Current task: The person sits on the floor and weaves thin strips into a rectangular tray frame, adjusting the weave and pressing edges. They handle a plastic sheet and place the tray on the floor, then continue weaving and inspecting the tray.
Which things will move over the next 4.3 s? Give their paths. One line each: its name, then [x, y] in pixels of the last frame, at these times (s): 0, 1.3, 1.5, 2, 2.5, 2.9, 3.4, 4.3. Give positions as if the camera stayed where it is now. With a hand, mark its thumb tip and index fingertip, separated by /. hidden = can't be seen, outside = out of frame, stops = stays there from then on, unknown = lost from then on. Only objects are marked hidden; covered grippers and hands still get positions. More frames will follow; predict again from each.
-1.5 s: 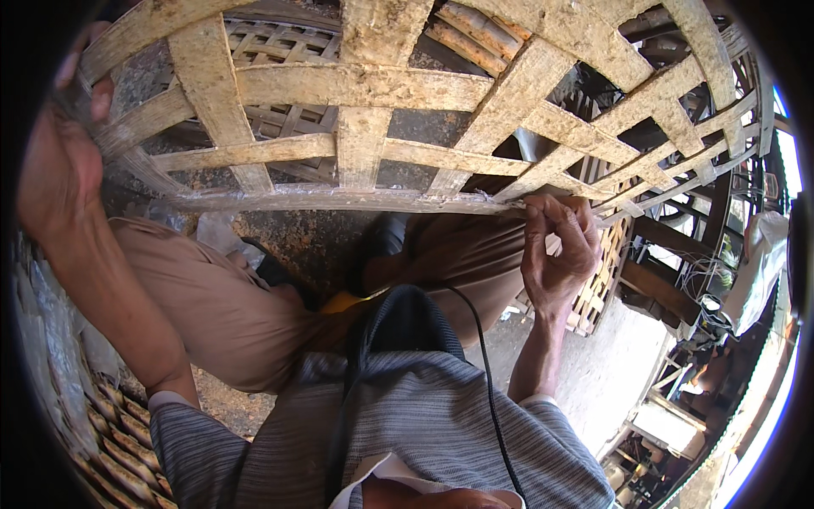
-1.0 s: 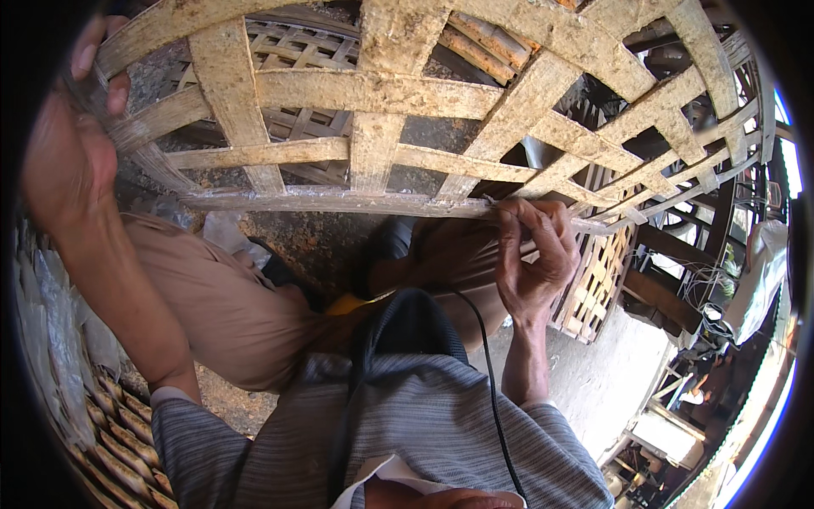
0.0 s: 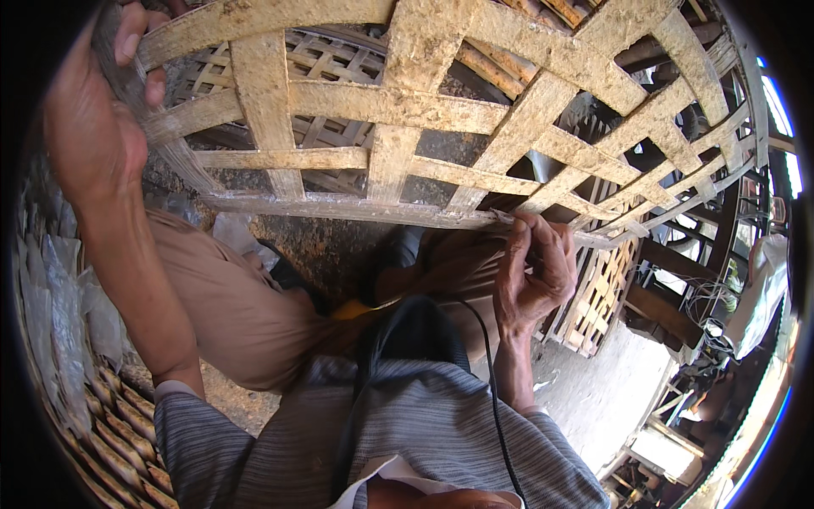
woven bamboo lattice tray: [511, 117] [457, 114] [457, 116] [461, 119] [455, 114] [452, 116] [478, 116] [473, 115]
right hand: [514, 226]/[520, 214] [466, 226]/[470, 206] [475, 221]/[471, 209] [458, 220]/[461, 206] [447, 216]/[449, 202] [479, 220]/[484, 210] [473, 223]/[478, 211] [473, 223]/[476, 210]

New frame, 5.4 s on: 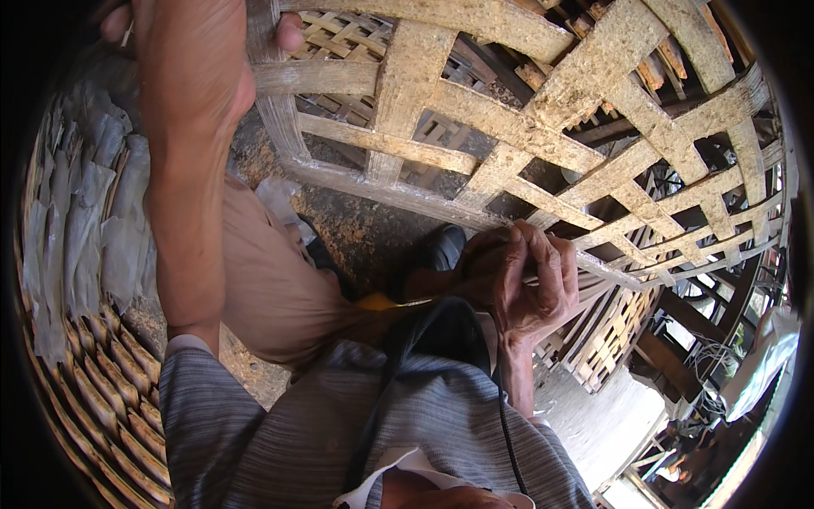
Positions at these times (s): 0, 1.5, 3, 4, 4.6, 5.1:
woven bamboo lattice tray: [566, 150] [542, 117] [505, 97] [515, 115] stops
right hand: [510, 231]/[522, 222] [459, 228]/[464, 213] [475, 221]/[443, 193] [510, 221]/[478, 200] [515, 226]/[474, 199] [512, 214]/[491, 206]

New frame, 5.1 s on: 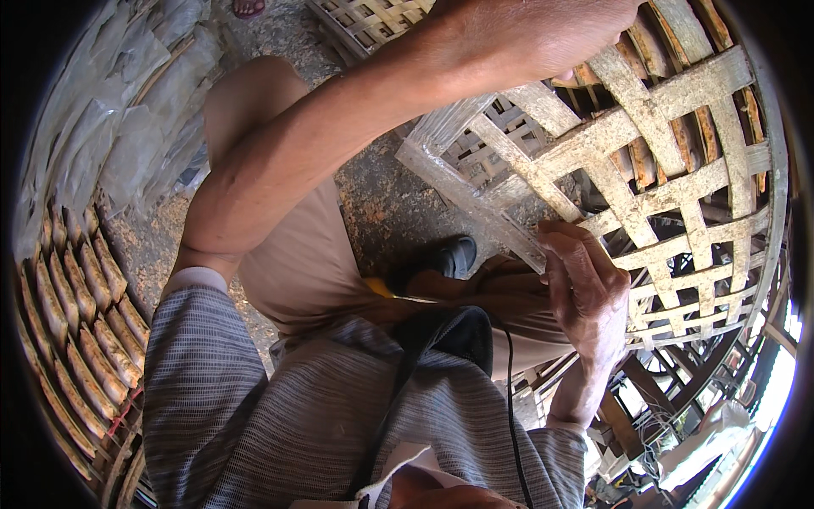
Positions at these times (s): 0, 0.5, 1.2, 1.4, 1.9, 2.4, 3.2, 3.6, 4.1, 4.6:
woven bamboo lattice tray: [623, 188] [626, 192] [625, 185] [626, 183] [629, 170] [615, 165] [614, 166] [620, 168] stops
left hand: outside/[625, 10] outside/[638, 15] outside/[640, 17] outside/[637, 14] outside [647, 0]/[622, 11] [648, 5]/[623, 14] [644, 4]/[622, 9] [644, 2]/[620, 8] outside/[617, 4]
right hand: [559, 247]/[550, 236] [520, 252]/[524, 236] [490, 253]/[506, 239] [496, 250]/[514, 236] [497, 192]/[481, 173] [477, 172]/[457, 154] [490, 177]/[455, 156] [502, 176]/[462, 157] [513, 194]/[483, 176] [528, 207]/[511, 197]

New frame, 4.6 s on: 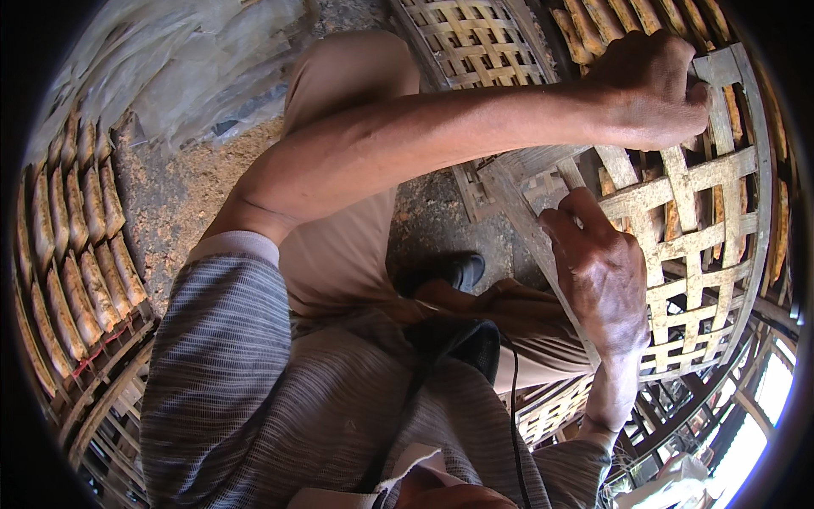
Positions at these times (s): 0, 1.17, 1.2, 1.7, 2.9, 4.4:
right hand: [564, 232]/[553, 221] [565, 251]/[563, 240] [565, 249]/[563, 235] [564, 235]/[548, 211] [548, 235]/[546, 225] [563, 243]/[554, 228]

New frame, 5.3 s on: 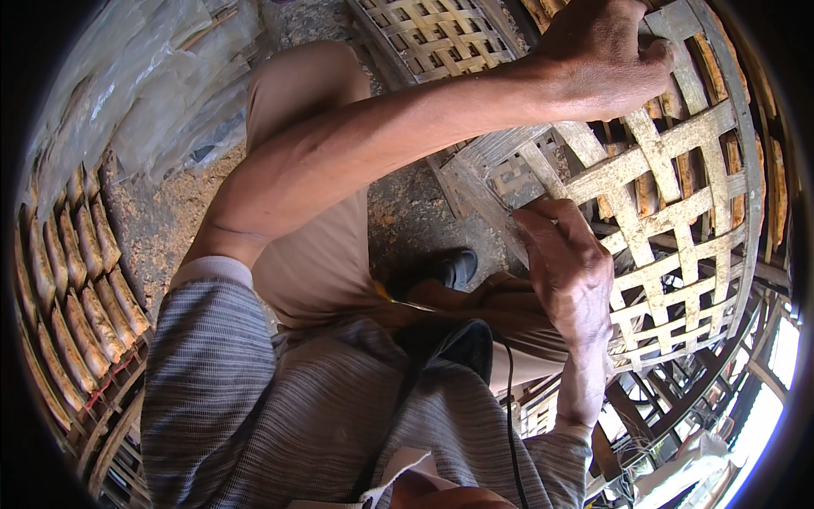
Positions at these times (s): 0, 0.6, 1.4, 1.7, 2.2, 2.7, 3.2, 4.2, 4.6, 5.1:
woven bamboo lattice tray: [628, 197] [627, 200] [631, 201] [631, 204] [630, 203] [633, 201] [631, 207] [630, 213] stops
left hand: [676, 54]/[651, 17] [663, 51]/[637, 11] [657, 57]/[632, 44] [657, 69]/[632, 61] [663, 54]/[637, 25] [675, 56]/[650, 21] [677, 58]/[656, 28] [669, 44]/[658, 64] [667, 50]/[655, 68] [680, 55]/[653, 74]
right hand: [541, 239]/[525, 219] [550, 217]/[538, 195] [536, 228]/[522, 206] [533, 212]/[512, 189] [512, 213]/[506, 196] [556, 216]/[551, 193] [546, 252]/[534, 229] [569, 275]/[558, 257] [573, 287]/[561, 270] [586, 296]/[582, 281]

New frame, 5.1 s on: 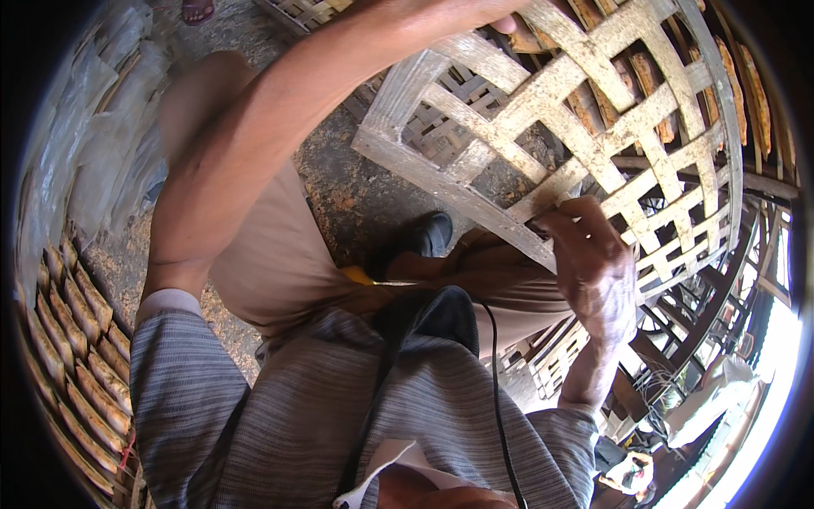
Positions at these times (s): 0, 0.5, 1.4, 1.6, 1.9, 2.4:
woven bamboo lattice tray: [579, 134] [584, 144] [586, 156] [590, 156] [596, 164] [590, 164]
right hand: [557, 235]/[546, 220] [557, 246]/[544, 226] [572, 258]/[562, 244] [567, 260]/[556, 247] [572, 264]/[565, 252] [581, 274]/[571, 259]

